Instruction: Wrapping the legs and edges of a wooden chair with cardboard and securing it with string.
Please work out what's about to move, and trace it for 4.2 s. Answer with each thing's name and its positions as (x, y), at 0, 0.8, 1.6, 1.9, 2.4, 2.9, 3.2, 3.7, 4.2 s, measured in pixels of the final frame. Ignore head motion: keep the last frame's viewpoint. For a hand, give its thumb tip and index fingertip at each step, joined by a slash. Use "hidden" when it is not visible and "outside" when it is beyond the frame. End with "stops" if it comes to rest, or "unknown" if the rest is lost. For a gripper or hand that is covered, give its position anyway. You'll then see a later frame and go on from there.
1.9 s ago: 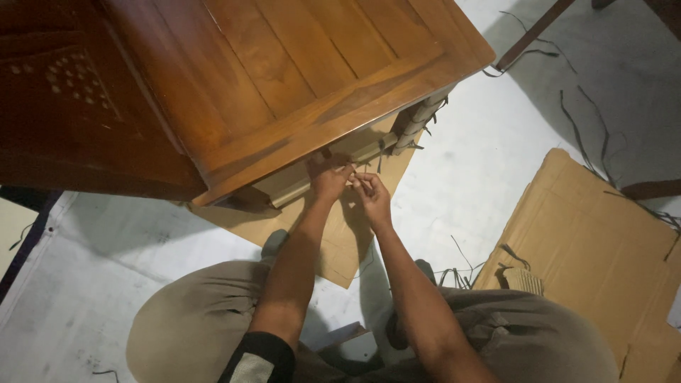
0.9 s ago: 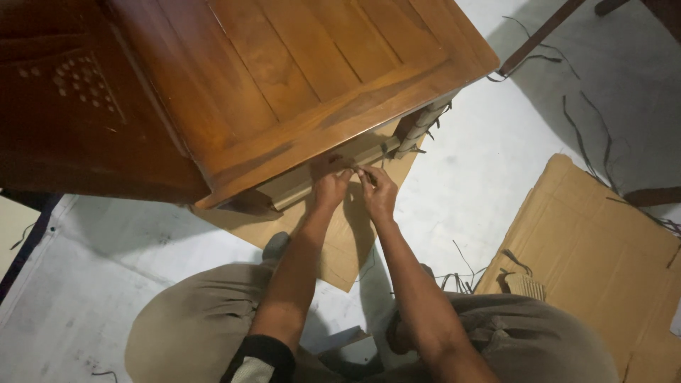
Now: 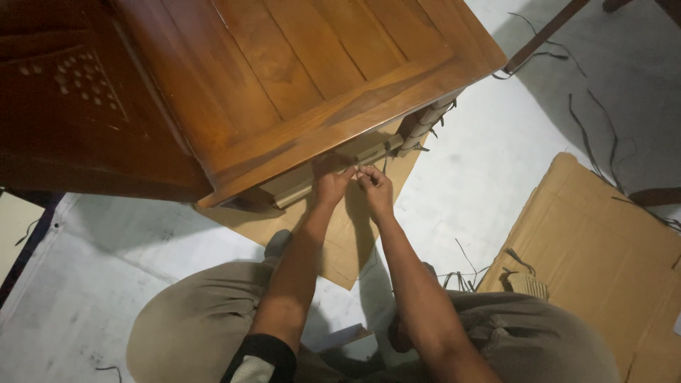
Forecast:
left hand: (360, 169)/(352, 162) (355, 161)/(351, 160) (338, 158)/(335, 156) (344, 160)/(344, 160) (358, 165)/(351, 169) (353, 167)/(357, 162) (358, 162)/(358, 162) (362, 151)/(353, 170) (357, 169)/(357, 165)

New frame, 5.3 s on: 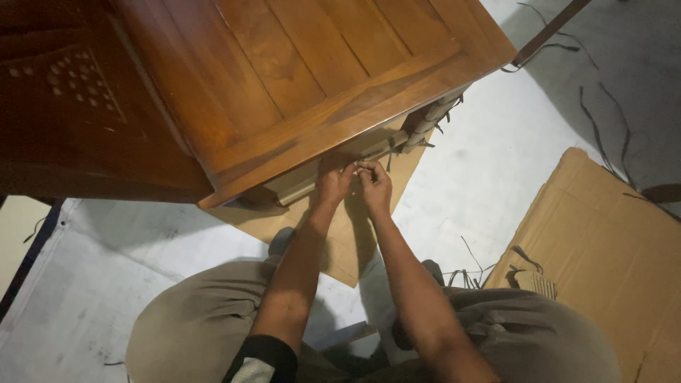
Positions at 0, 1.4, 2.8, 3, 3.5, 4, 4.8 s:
black string piece: hidden hidden hidden hidden hidden (478, 275) (469, 251)
left hand: (358, 150)/(354, 158) (351, 163)/(350, 159) (359, 158)/(347, 154) (370, 179)/(363, 160) (420, 248)/(424, 243) (433, 263)/(434, 258) (446, 261)/(442, 255)
right hand: (361, 170)/(360, 164) (360, 177)/(363, 175) (372, 213)/(374, 209) (391, 225)/(390, 220) (423, 254)/(419, 251) (463, 278)/(457, 274) (473, 263)/(474, 257)

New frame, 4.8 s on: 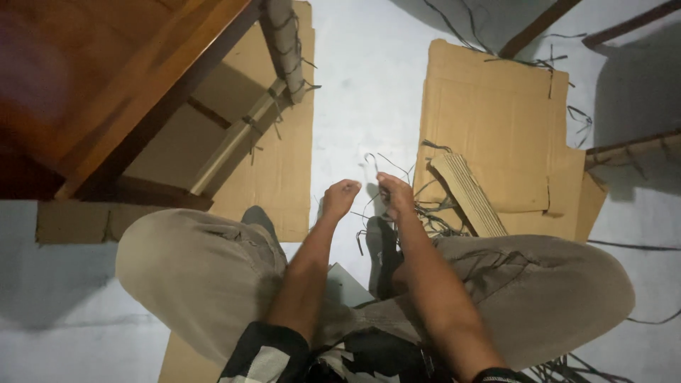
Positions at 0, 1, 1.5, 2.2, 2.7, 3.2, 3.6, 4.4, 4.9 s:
black string piece: (375, 170) (261, 185) (249, 189) (240, 181) (231, 177) (225, 181) (230, 179) (231, 181) (237, 165)
left hand: (359, 187)/(356, 185) (274, 189)/(273, 185) (242, 180)/(243, 180) (215, 151)/(208, 148) (226, 152)/(230, 169) (208, 151)/(207, 160) (219, 139)/(225, 158) (217, 144)/(215, 152) (218, 149)/(208, 152)
right hand: (380, 178)/(382, 174) (276, 199)/(273, 196) (259, 200)/(258, 195) (262, 187)/(261, 192) (230, 156)/(229, 157) (231, 159)/(227, 161) (227, 159)/(224, 159) (231, 160)/(228, 161) (236, 162)/(236, 162)

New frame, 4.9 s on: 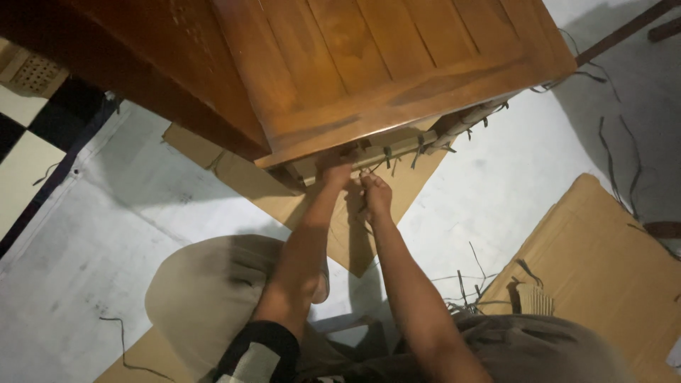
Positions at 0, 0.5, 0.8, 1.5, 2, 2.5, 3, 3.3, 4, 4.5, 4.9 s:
black string piece: (360, 177) (360, 164) (359, 162) (364, 170) (357, 165) (360, 161) (362, 165) (363, 165) stops
left hand: (352, 153)/(339, 148) (354, 159)/(354, 151) (352, 165)/(344, 182) (354, 158)/(357, 154) (354, 156)/(351, 146) (355, 154)/(352, 141) (352, 148)/(351, 137) (367, 153)/(360, 154) (367, 164)/(364, 162) (365, 170)/(364, 160) (361, 165)/(362, 153)
right hand: (364, 176)/(363, 176) (373, 162)/(369, 169) (367, 144)/(362, 142) (392, 166)/(377, 172) (355, 173)/(359, 165) (365, 168)/(368, 171) (371, 177)/(371, 172) (370, 176)/(365, 168) (373, 173)/(370, 165) (374, 169)/(371, 161) (373, 165)/(377, 164)

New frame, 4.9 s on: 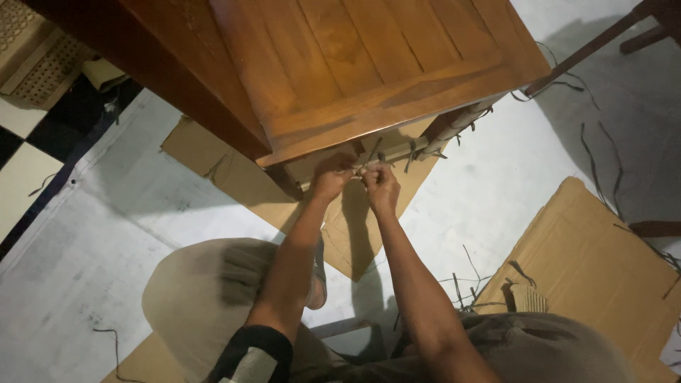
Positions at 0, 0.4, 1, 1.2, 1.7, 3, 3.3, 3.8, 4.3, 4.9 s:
left hand: (353, 172)/(354, 161) (356, 172)/(353, 162) (355, 176)/(352, 167) (353, 171)/(351, 169) (344, 159)/(343, 158) (349, 171)/(345, 170) (349, 168)/(346, 165) (348, 167)/(350, 164) (352, 162)/(348, 169) (351, 156)/(346, 167)
right hand: (364, 171)/(369, 171) (357, 177)/(358, 173) (364, 172)/(361, 176) (365, 168)/(362, 174) (363, 173)/(362, 177) (360, 173)/(357, 167) stops

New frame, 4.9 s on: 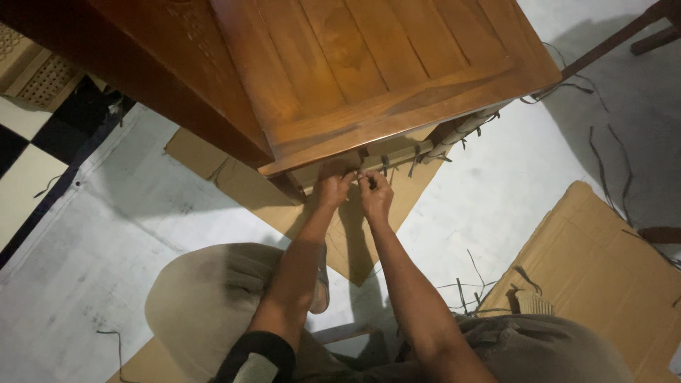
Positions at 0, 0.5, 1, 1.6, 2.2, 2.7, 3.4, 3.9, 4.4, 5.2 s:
black string piece: hidden hidden hidden hidden hidden hidden hidden hidden (467, 281) (445, 236)
left hand: (356, 161)/(351, 171) (354, 172)/(352, 172) (354, 174)/(355, 170) (346, 167)/(347, 164) (345, 162)/(347, 161) (346, 157)/(345, 155) (394, 215)/(403, 204) (426, 261)/(430, 257) (430, 266)/(433, 264) (436, 248)/(438, 244)
right hand: (361, 176)/(364, 175) (361, 174)/(361, 174) (358, 175)/(358, 173) (358, 180)/(360, 180) (361, 188)/(363, 187) (362, 190)/(364, 191) (390, 244)/(390, 243) (434, 268)/(432, 268) (462, 293)/(460, 292) (451, 241)/(451, 233)

